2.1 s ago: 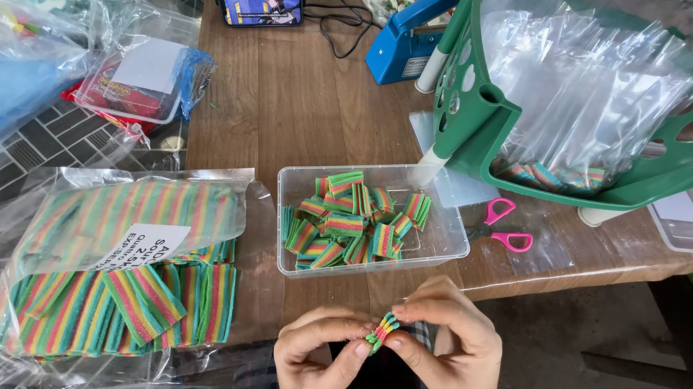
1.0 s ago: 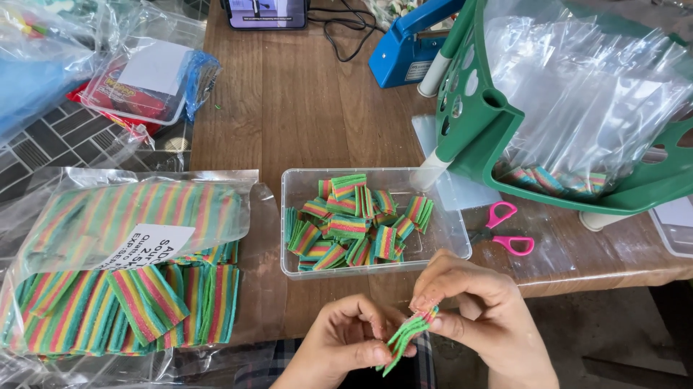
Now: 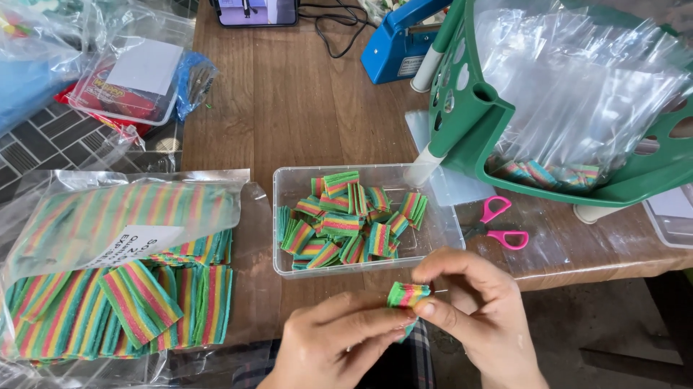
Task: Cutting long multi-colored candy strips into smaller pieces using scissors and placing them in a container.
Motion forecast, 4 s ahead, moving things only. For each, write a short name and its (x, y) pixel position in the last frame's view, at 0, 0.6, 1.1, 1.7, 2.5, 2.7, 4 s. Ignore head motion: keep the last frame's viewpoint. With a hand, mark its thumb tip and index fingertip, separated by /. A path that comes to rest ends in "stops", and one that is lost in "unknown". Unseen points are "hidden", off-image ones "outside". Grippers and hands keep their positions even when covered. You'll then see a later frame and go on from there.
pink-handled scissors: (489, 228) (489, 228) (489, 228) (520, 244) (433, 326) (431, 321) (428, 311)
stack of rainbow candy strips: (407, 304) (389, 289) (354, 267) (357, 265) (398, 280) (397, 276) (395, 274)
left hand: (400, 330)/(407, 314) (385, 312)/(390, 280) (341, 287)/(367, 247) (339, 288)/(378, 250) (387, 295)/(418, 277) (380, 293)/(420, 273) (388, 284)/(418, 267)
right hand: (420, 303)/(422, 279) (454, 299)/(449, 287) (517, 249)/(496, 214) (529, 266)/(533, 235) (431, 371)/(414, 319) (431, 369)/(409, 311) (420, 360)/(443, 322)

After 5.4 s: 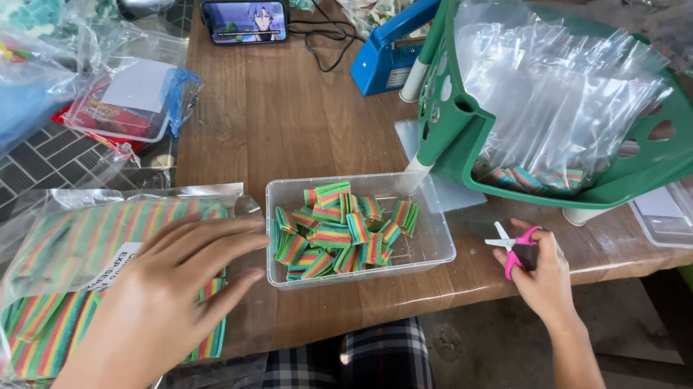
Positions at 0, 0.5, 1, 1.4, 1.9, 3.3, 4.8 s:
pink-handled scissors: (513, 246) (480, 231) (450, 243) stops
stack of rainbow candy strips: (123, 309) (123, 309) (123, 309) (123, 309) (130, 334) (128, 355) (296, 318)
left hand: (255, 273)/(264, 240) (103, 356)/(100, 315) (148, 351)/(141, 313) (146, 358)/(170, 320) (134, 328)/(145, 319) (152, 360)/(136, 343) (281, 285)/(277, 268)
right hand: (498, 255)/(526, 246) (496, 263)/(510, 222) (489, 239)/(498, 234) (352, 336)/(349, 334) (296, 365)/(289, 375) (426, 215)/(405, 188) (386, 347)/(380, 355)

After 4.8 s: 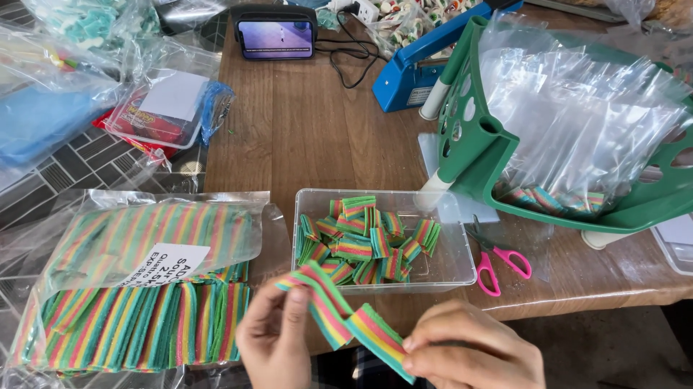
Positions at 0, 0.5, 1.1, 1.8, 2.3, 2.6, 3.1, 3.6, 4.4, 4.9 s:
pink-handled scissors: (491, 255) (491, 255) (491, 255) (491, 255) (491, 255) (491, 255) (491, 255) (491, 255) (495, 260) (556, 274)
stack of rainbow candy strips: (346, 319) (349, 319) (365, 327) (355, 341) (367, 336) (381, 339) (376, 342) (390, 330) (357, 297) (351, 268)
left hand: (303, 292)/(299, 275) (340, 309)/(328, 304) (355, 330)/(359, 322) (330, 308)/(310, 293) (342, 321)/(340, 314) (371, 342)/(366, 327) (368, 340)/(362, 328) (392, 356)/(375, 348) (351, 327)/(359, 276) (342, 289)/(373, 259)
right hand: (412, 357)/(404, 365) (373, 335)/(373, 324) (369, 325)/(377, 317) (411, 375)/(394, 373) (388, 362)/(393, 354) (385, 350)/(390, 339) (380, 348)/(386, 337) (394, 331)/(398, 321) (493, 276)/(512, 258) (540, 297)/(571, 273)

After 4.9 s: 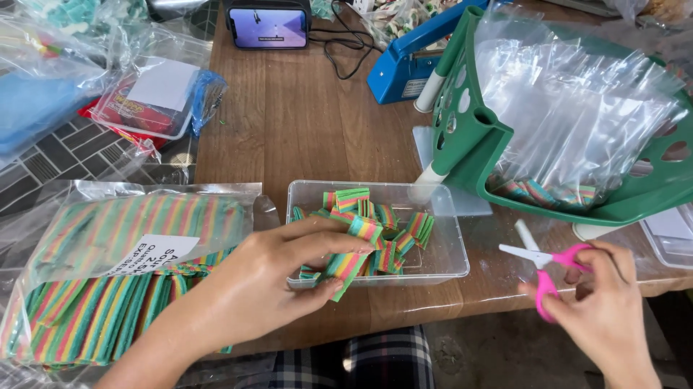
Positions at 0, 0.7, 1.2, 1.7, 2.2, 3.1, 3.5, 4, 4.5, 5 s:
pink-handled scissors: (550, 265) (432, 322) (433, 322) (432, 308) (480, 300) (477, 250) stops
stack of rainbow candy strips: (350, 257) (397, 284) (399, 286) (396, 277) (370, 219) hidden hidden hidden hidden hidden
stack of rainbow candy strips: hidden hidden hidden hidden hidden (100, 315) (100, 315) (96, 312) (74, 301) (53, 260)
left hand: (340, 278)/(371, 248) (382, 300)/(422, 275) (391, 299)/(423, 277) (379, 291)/(423, 265) (353, 236)/(364, 234) (126, 383)/(127, 323) (102, 353)/(97, 324) (71, 342)/(67, 326) (35, 318)/(25, 311) (45, 291)/(35, 260)
right hand: (533, 288)/(565, 264) (416, 377)/(394, 301) (412, 374)/(404, 317) (414, 354)/(459, 329) (476, 343)/(463, 287) (494, 267)/(505, 250) (480, 285)/(487, 267) (475, 292)/(480, 274) (473, 292)/(476, 276) (469, 295)/(472, 282)

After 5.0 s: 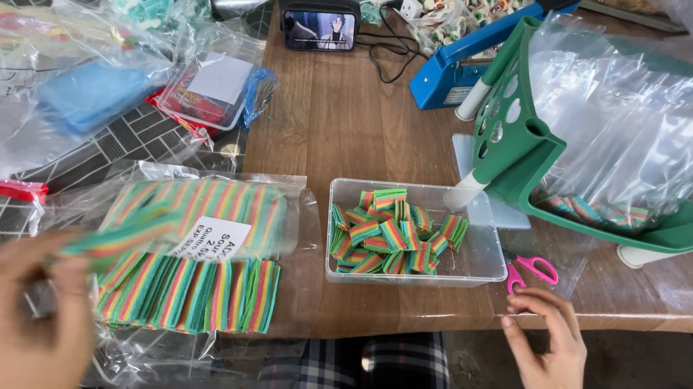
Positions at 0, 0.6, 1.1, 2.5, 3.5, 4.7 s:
stack of rainbow candy strips: (121, 238) (400, 292) (398, 317) (394, 330) (408, 344) (409, 350)
left hand: (113, 266)/(107, 237) (403, 319)/(383, 270) (389, 320)/(389, 302) (392, 319)/(398, 309) (403, 339)/(414, 321) (397, 339)/(411, 326)
right hand: (505, 316)/(510, 302) (409, 305)/(418, 286) (417, 318)/(427, 297) (424, 327)/(430, 329) (424, 360)/(431, 353) (426, 363)/(430, 365)

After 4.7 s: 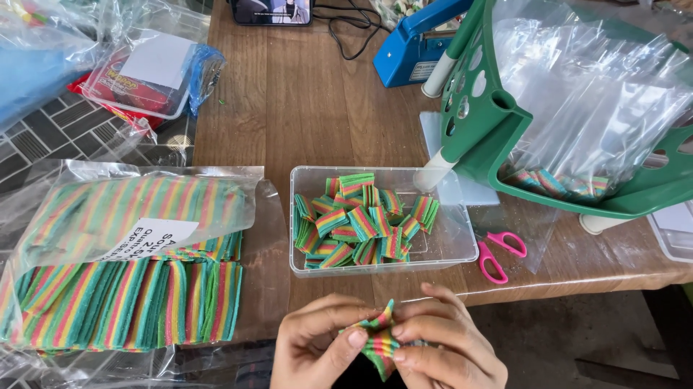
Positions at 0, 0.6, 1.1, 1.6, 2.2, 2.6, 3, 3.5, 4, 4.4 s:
stack of rainbow candy strips: (379, 340) (329, 305) (396, 356) (397, 364) (398, 333) (394, 349) (390, 343) (397, 347) (398, 341) (401, 320)
left hand: (366, 331)/(380, 314) (325, 303)/(335, 294) (380, 359)/(386, 342) (381, 375)/(390, 350) (318, 303)/(309, 279) (350, 312)/(347, 292) (374, 334)/(376, 320) (385, 359)/(386, 329) (393, 350)/(365, 333) (393, 358)/(404, 342)
right hand: (395, 353)/(399, 354) (484, 388)/(468, 387) (409, 358)/(421, 327) (402, 353)/(408, 319) (447, 354)/(453, 335) (406, 356)/(406, 336) (397, 353)/(405, 325) (396, 351)/(411, 329) (399, 351)/(401, 321) (406, 330)/(413, 310)

